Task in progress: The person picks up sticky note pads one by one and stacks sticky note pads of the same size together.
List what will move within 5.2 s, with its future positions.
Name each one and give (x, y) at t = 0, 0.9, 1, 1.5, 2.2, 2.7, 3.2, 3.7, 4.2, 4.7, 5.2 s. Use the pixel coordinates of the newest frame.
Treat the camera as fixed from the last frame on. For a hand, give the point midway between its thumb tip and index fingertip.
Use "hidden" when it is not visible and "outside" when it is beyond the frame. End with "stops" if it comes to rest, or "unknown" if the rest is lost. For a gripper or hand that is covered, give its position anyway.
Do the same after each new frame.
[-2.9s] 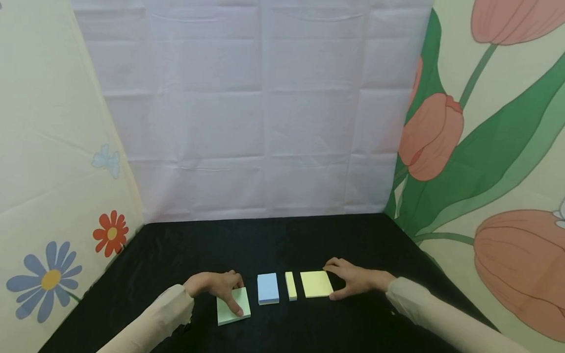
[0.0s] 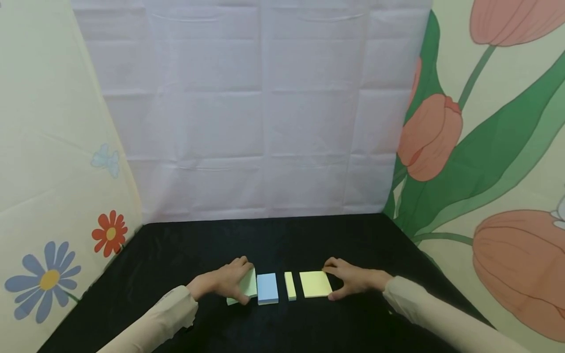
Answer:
light green square sticky note pad: (243, 287) (258, 278) (258, 278) (266, 274) (277, 274) (286, 274) (292, 276) (301, 278) (308, 281) (316, 284) (319, 285)
left hand: (264, 286) (278, 277) (279, 276) (285, 273) (296, 274) (305, 275) (310, 277) (320, 279) (327, 282) (334, 287) (336, 287)

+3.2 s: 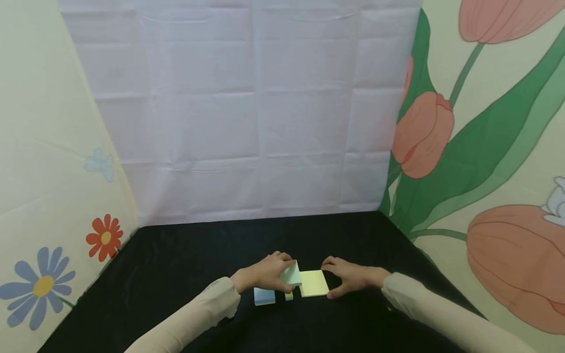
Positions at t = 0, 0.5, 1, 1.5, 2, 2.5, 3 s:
light green square sticky note pad: (289, 276) (298, 277) (305, 280) (313, 283) stops
left hand: (307, 276) (317, 278) (323, 281) (331, 286) stops

